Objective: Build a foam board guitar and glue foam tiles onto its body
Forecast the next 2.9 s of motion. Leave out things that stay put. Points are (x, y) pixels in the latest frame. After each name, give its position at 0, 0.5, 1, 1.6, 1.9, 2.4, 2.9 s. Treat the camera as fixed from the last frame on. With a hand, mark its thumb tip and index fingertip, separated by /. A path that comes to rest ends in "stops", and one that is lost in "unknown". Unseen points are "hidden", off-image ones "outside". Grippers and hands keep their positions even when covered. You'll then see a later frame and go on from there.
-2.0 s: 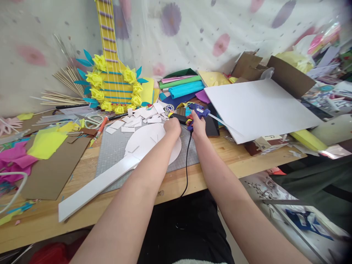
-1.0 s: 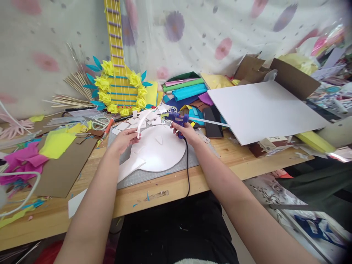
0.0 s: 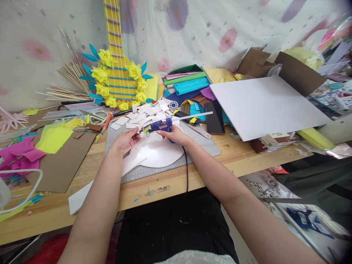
blue hot glue gun: (161, 125) (167, 121) (174, 117) (179, 117) (180, 116) (185, 110) (171, 106)
curved white foam strip: (144, 122) (146, 122) (147, 122) (148, 121) (147, 120) (131, 114) (153, 113)
left hand: (140, 128)/(139, 130) (142, 131)/(141, 131) (143, 131)/(141, 132) (141, 131)/(141, 131) (138, 131)/(139, 131) (138, 125)/(137, 124) (164, 130)/(162, 132)
right hand: (156, 132)/(161, 135) (160, 125)/(166, 131) (166, 121)/(174, 128) (171, 120)/(177, 126) (173, 119)/(178, 125) (173, 117)/(178, 117) (158, 121)/(167, 113)

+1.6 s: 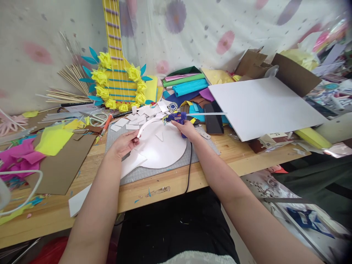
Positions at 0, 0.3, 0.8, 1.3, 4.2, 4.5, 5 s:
blue hot glue gun: (178, 118) (179, 117) (184, 111) (170, 107) (178, 115) stops
curved white foam strip: (147, 122) (147, 121) (131, 115) (153, 114) (154, 123) stops
left hand: (141, 133)/(141, 132) (138, 132)/(139, 132) (138, 127)/(137, 125) (164, 131)/(162, 133) unknown
right hand: (171, 121)/(176, 127) (173, 120)/(178, 126) (173, 118)/(177, 119) (157, 122)/(167, 114) (170, 123)/(177, 121) stops

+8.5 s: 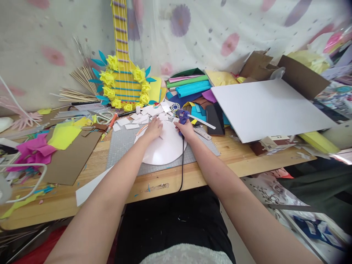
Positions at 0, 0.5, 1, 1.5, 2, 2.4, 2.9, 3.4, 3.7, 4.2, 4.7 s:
blue hot glue gun: (183, 116) (183, 116) (182, 115) (154, 129) (150, 128) (152, 128) (166, 121) (169, 122) (170, 122) (170, 122) (185, 114)
left hand: (159, 123)/(158, 117) (136, 138)/(137, 136) (138, 134)/(134, 133) (136, 138)/(136, 136) (136, 137)/(135, 133) (134, 139)/(136, 134) (127, 143)/(137, 130) (128, 146)/(139, 136) (128, 144)/(134, 125) (128, 146)/(134, 129) (151, 130)/(148, 129)
right hand: (173, 122)/(180, 121) (173, 122)/(179, 121) (172, 120)/(177, 120) (148, 136)/(156, 137) (144, 138)/(152, 136) (146, 137)/(155, 136) (158, 127)/(164, 132) (160, 126)/(166, 131) (161, 125)/(166, 130) (161, 126)/(166, 130) (176, 113)/(178, 119)

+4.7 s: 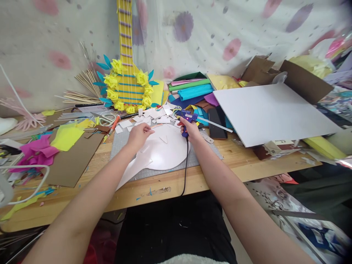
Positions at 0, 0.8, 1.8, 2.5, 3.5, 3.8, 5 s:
blue hot glue gun: (188, 117) (182, 120) (185, 119) (176, 122) (179, 121) (177, 122) (168, 120)
white foam board guitar cutout: (155, 153) (150, 152) (147, 152) (146, 158) stops
curved white foam strip: (156, 126) (139, 131) (142, 129) hidden hidden hidden hidden
left hand: (154, 133)/(151, 131) (161, 133)/(157, 128) (162, 129)/(165, 127) (150, 120)/(154, 125) (150, 122)/(155, 124) stops
right hand: (179, 116)/(181, 122) (175, 117)/(176, 124) (176, 117)/(178, 123) (169, 126)/(174, 133) (171, 124)/(179, 132) (171, 127)/(181, 133) (160, 132)/(166, 122)

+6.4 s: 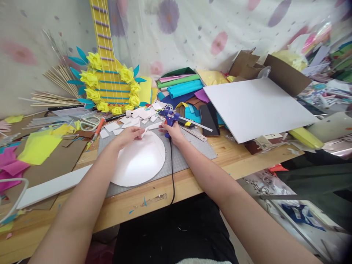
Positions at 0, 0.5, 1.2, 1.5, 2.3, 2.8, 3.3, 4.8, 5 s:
blue hot glue gun: (171, 117) (173, 119) (172, 119) (172, 120) (164, 123) stops
small white foam tile: (144, 133) (152, 134) (151, 137) (151, 136) stops
left hand: (148, 129)/(145, 131) (159, 133)/(150, 132) (150, 141)/(148, 123) (151, 140)/(146, 121) (149, 140)/(150, 122) (150, 140)/(136, 117) (151, 141)/(146, 121) (148, 138)/(152, 128) (148, 138)/(153, 131)
right hand: (161, 123)/(167, 120) (164, 126)/(169, 122) (164, 127)/(169, 123) (164, 127)/(169, 123) (157, 132)/(161, 124) (157, 131)/(161, 123) (156, 133)/(161, 125) stops

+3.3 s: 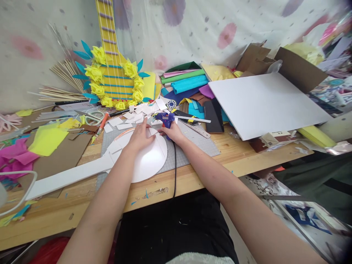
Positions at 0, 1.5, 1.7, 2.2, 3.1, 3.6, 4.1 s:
blue hot glue gun: (166, 119) (168, 118) (168, 118) (168, 118) (184, 112) (175, 115) (178, 111)
white foam board guitar cutout: (128, 157) (128, 157) (128, 157) (128, 157) (128, 157) (130, 155) (140, 143)
curved white foam strip: (127, 132) (127, 132) (127, 132) (127, 132) (135, 129) (139, 128) hidden
small white foam tile: (153, 131) (156, 130) (156, 131) (156, 131) (154, 131) (153, 132) (159, 123)
small white foam tile: hidden hidden hidden hidden (157, 112) (127, 125) (141, 117)
left hand: (154, 136)/(149, 117) (151, 133)/(155, 123) (151, 133)/(156, 126) (152, 133)/(157, 125) (157, 116)/(156, 110) (130, 124)/(128, 120) (146, 119)/(144, 113)
right hand: (159, 129)/(164, 121) (162, 128)/(166, 120) (162, 129)/(165, 120) (162, 129)/(166, 120) (175, 118)/(180, 115) (165, 123)/(170, 118) (169, 116)/(172, 117)

